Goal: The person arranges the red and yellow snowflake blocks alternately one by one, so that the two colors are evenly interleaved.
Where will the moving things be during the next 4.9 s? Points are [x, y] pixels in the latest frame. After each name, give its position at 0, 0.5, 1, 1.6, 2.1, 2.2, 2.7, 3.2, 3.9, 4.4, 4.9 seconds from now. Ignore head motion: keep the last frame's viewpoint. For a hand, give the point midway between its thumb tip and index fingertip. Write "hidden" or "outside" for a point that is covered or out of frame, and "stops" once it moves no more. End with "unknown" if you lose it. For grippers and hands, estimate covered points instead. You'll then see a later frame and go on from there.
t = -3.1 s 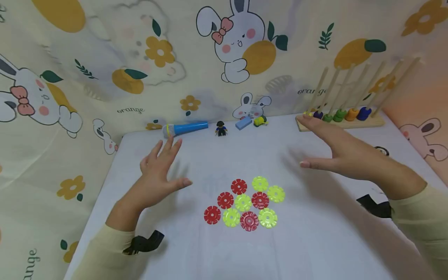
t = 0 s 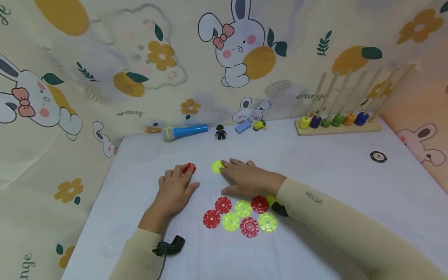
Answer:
yellow snowflake disc: [218, 167] [208, 166] [202, 167] stops
red snowflake disc: [260, 205] [260, 205] [260, 205] [260, 205] [260, 205] [260, 205] [260, 205] [260, 205] [260, 205] [262, 186] [238, 174]
right hand: [225, 182] [214, 181] [207, 182] [202, 184] [201, 182] [202, 182] [207, 169] [247, 175] [263, 203] [265, 180] [240, 169]

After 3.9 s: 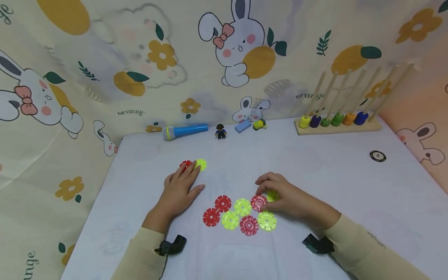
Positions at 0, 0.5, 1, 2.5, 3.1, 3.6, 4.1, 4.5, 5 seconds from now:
red snowflake disc: [259, 203] [261, 185] [238, 173] [212, 165] stops
yellow snowflake disc: [273, 197] [273, 197] [273, 197] [273, 197] [273, 197] [273, 197] [273, 197] [273, 197] [276, 206]
right hand: [263, 202] [264, 179] [240, 168] [216, 179] [214, 174] [231, 156] [270, 167] [285, 191] [283, 202]

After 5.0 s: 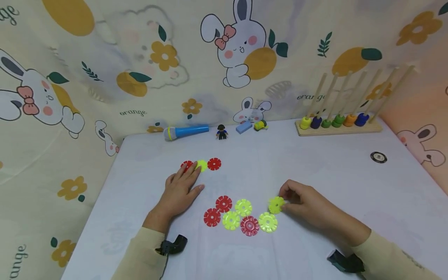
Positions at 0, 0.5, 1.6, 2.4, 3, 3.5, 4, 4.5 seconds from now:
yellow snowflake disc: [277, 205] [260, 187] [229, 162] stops
red snowflake disc: [223, 204] [223, 204] [223, 204] [223, 204] [223, 204] [225, 203] [251, 163] [249, 161]
right hand: [284, 202] [265, 181] [235, 175] [230, 172] [226, 196] [228, 198] [257, 159] [253, 169]

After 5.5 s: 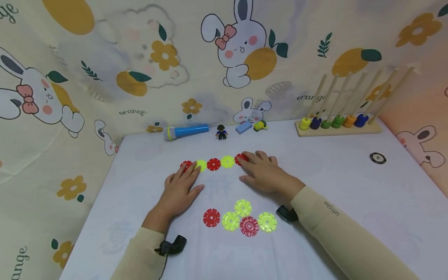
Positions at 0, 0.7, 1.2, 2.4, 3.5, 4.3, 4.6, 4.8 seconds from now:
yellow snowflake disc: [243, 208] [243, 208] [243, 208] [263, 154] hidden [256, 157] stops
right hand: [243, 170] [237, 171] [244, 205] [271, 152] unknown

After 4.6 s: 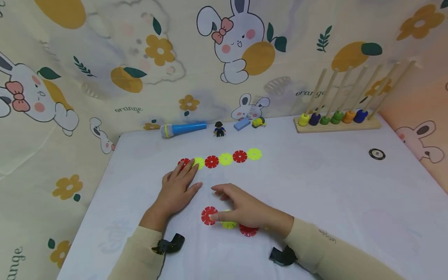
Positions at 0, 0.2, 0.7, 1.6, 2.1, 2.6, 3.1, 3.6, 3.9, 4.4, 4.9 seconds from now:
red snowflake disc: [209, 215] [209, 215] [216, 205] [272, 152] [268, 152] stops
yellow snowflake disc: [267, 220] [267, 220] [267, 220] [267, 220] [267, 220] [267, 220] [267, 220] [273, 214] [281, 172] [286, 152] [282, 150]
right hand: [217, 202] [215, 213] [222, 201] [273, 160] [267, 164] [271, 158] [268, 214] [268, 211] [284, 170] [294, 151] [283, 162]

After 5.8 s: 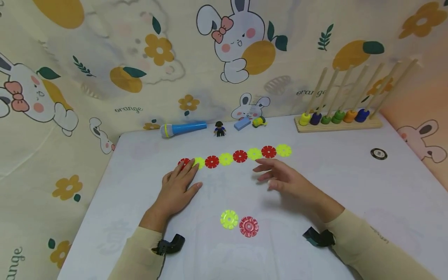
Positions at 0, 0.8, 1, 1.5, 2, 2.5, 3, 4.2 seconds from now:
red snowflake disc: [249, 226] [252, 225] [257, 203] [305, 154] [302, 151] [299, 149] stops
right hand: [265, 173] [254, 218] [260, 196] [312, 149] [302, 156] [297, 159] [296, 160] [233, 217]

